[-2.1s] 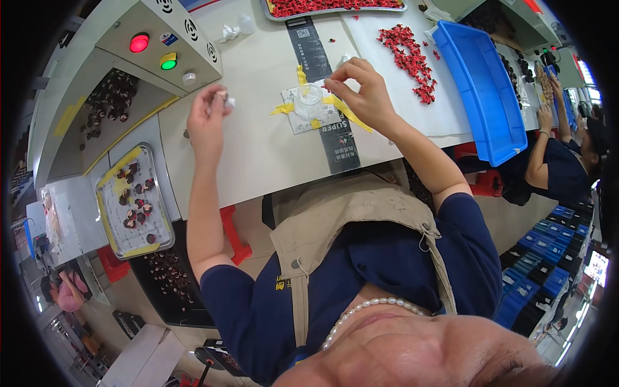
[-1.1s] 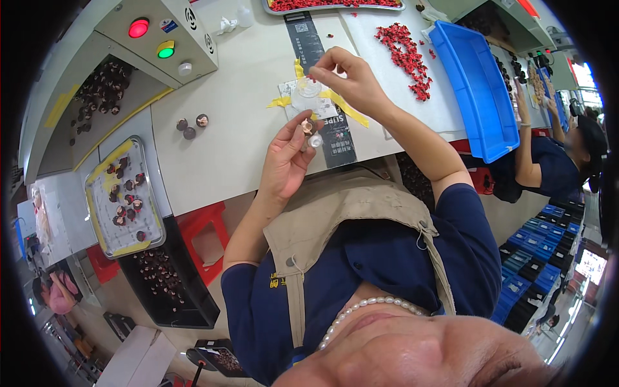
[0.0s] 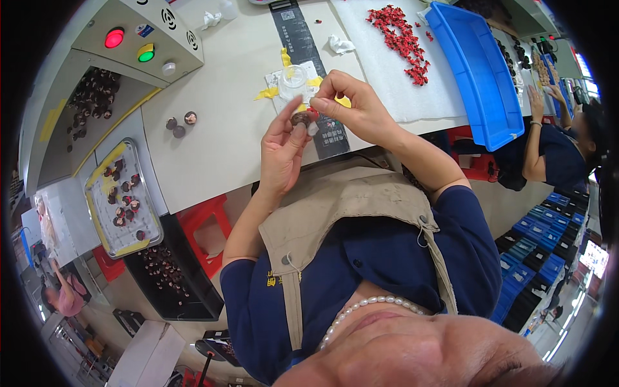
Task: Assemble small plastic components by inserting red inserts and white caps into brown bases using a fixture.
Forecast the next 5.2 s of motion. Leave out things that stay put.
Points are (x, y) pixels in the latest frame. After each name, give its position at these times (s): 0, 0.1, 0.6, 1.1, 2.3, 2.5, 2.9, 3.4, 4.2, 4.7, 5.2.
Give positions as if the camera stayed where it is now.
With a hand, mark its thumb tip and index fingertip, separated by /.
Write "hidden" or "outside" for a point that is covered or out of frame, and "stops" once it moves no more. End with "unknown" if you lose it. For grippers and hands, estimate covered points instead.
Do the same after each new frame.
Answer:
brown figurine head: (301, 120) (302, 121) (307, 119) (309, 120) (318, 122) (323, 122) hidden hidden hidden hidden hidden
brown figurine head: (191, 117) (191, 117) (191, 117) (191, 117) (191, 117) (191, 117) (191, 117) (191, 117) (289, 127) (287, 127) (287, 120)
small red plastic insert: hidden hidden hidden hidden hidden hidden hidden hidden (316, 70) (303, 73) (289, 77)
left hand: (302, 123)/(299, 103) (304, 129)/(303, 105) (303, 125)/(304, 106) (307, 127)/(304, 107) (301, 115)/(324, 107) (308, 118)/(329, 107) (129, 176)/(128, 172) (143, 153)/(136, 147) (283, 128)/(285, 112) (282, 128)/(286, 113) (282, 125)/(284, 106)
right hand: (315, 105)/(322, 105) (314, 106)/(321, 106) (316, 109)/(324, 109) (320, 110)/(326, 108) (317, 133)/(322, 108) (321, 137)/(325, 109) (397, 94)/(399, 85) (406, 67)/(407, 63) (320, 65)/(320, 65) (301, 64)/(309, 61) (295, 72)/(303, 69)

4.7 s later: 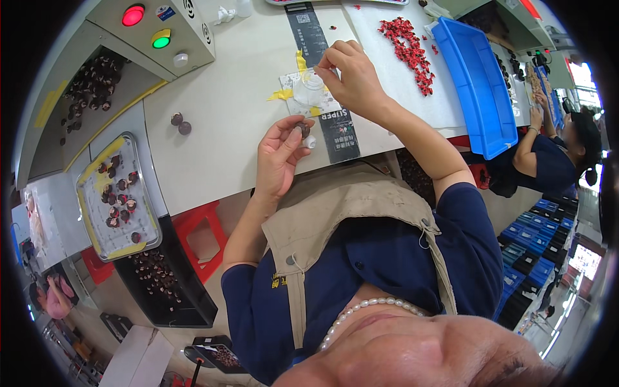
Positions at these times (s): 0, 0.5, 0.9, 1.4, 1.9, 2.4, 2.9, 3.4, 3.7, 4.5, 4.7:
brown figurine head: (303, 130) (303, 123) (312, 118) (322, 115) (327, 115) (171, 147) (108, 177) hidden hidden hidden hidden
brown figurine head: (177, 119) (177, 119) (177, 119) (177, 119) (177, 119) (177, 119) (177, 119) (174, 106) (245, 116) (289, 128) (289, 128)
small red plastic insert: (321, 77) (308, 79) (323, 112) (331, 115) hidden hidden hidden hidden hidden hidden hidden
small red plastic insert: hidden hidden hidden hidden hidden hidden hidden hidden (371, 69) (310, 83) (312, 77)
left hand: (297, 130)/(301, 116) (297, 127)/(299, 108) (310, 125)/(307, 106) (324, 125)/(315, 105) (328, 125)/(323, 109) (175, 153)/(168, 144) (115, 173)/(106, 175) (178, 110)/(173, 101) (241, 120)/(238, 104) (282, 128)/(286, 115) (281, 128)/(287, 115)
right hand: (319, 68)/(327, 65) (313, 75)/(321, 73) (325, 108)/(331, 109) (336, 110)/(339, 108) (334, 114)/(342, 114) (412, 91)/(413, 86) (417, 74)/(419, 72) (417, 69)/(420, 69) (374, 67)/(377, 65) (315, 79)/(319, 75) (315, 72)/(318, 69)

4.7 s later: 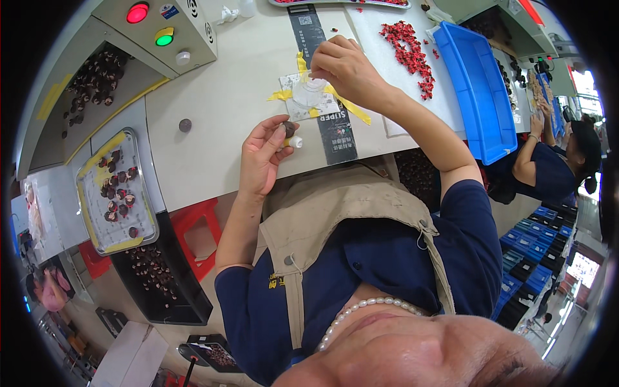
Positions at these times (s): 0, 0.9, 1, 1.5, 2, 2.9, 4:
brown figurine head: (287, 129) (311, 120) (311, 120) (316, 121) (321, 119) (327, 121) hidden
small red plastic insert: (311, 78) (318, 104) (320, 113) (323, 120) (326, 121) (331, 124) hidden
small white glue bottle: (248, 8) (248, 8) (248, 8) (248, 8) (248, 8) (248, 8) (300, 22)
left hand: (279, 129)/(285, 116) (303, 124)/(304, 107) (304, 125)/(305, 108) (311, 126)/(309, 111) (317, 123)/(315, 107) (305, 119)/(317, 107) (120, 260)/(81, 194)
right hand: (314, 74)/(317, 70) (320, 94)/(326, 94) (321, 105)/(328, 105) (327, 112)/(332, 112) (325, 116)/(338, 116) (330, 133)/(336, 107) (296, 21)/(287, 14)

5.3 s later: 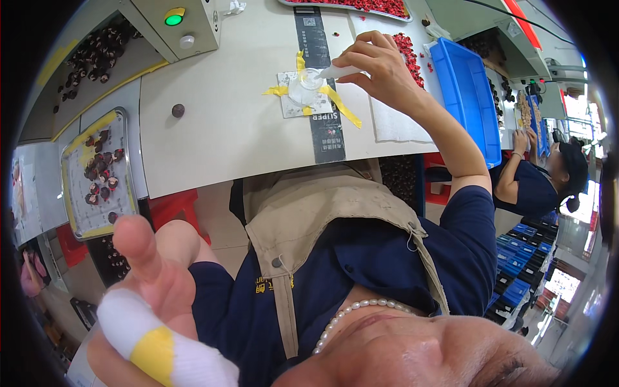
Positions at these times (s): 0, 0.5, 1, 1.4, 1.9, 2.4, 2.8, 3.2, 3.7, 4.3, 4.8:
small white glue bottle: (339, 71) (338, 74) (340, 67) (291, 12) (268, 6) (259, 10) stops
left hand: (183, 357)/(162, 384) (184, 375)/(162, 383) (135, 171)/(138, 135) (169, 126)/(163, 118) (176, 122)/(174, 114) (185, 117)/(176, 103) (195, 105)/(186, 88) (445, 270)/(474, 265) (463, 316)/(470, 315) (468, 312)/(460, 295) (413, 282)/(427, 265)
right hand: (342, 78)/(338, 63) (340, 81)/(334, 66) (342, 77)/(334, 60) (288, 22)/(287, 11) (253, 16)/outside (380, 79)/(384, 62) (379, 99)/(385, 74) (430, 57)/(442, 45) (483, 93)/(495, 91) (492, 103)/(496, 102) (496, 102)/(498, 101)

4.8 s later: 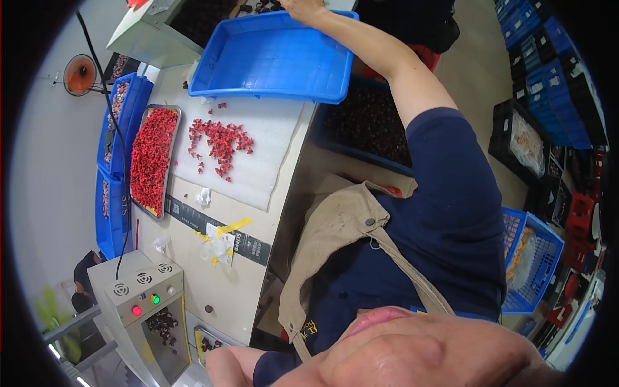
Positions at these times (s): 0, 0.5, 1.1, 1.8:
left hand: (285, 349)/(282, 335) (341, 135)/(319, 73) (354, 154)/(358, 109) (313, 234)/(305, 203)
right hand: outside (271, 7)/(272, 3) (264, 22)/(254, 14) (242, 135)/(227, 121)

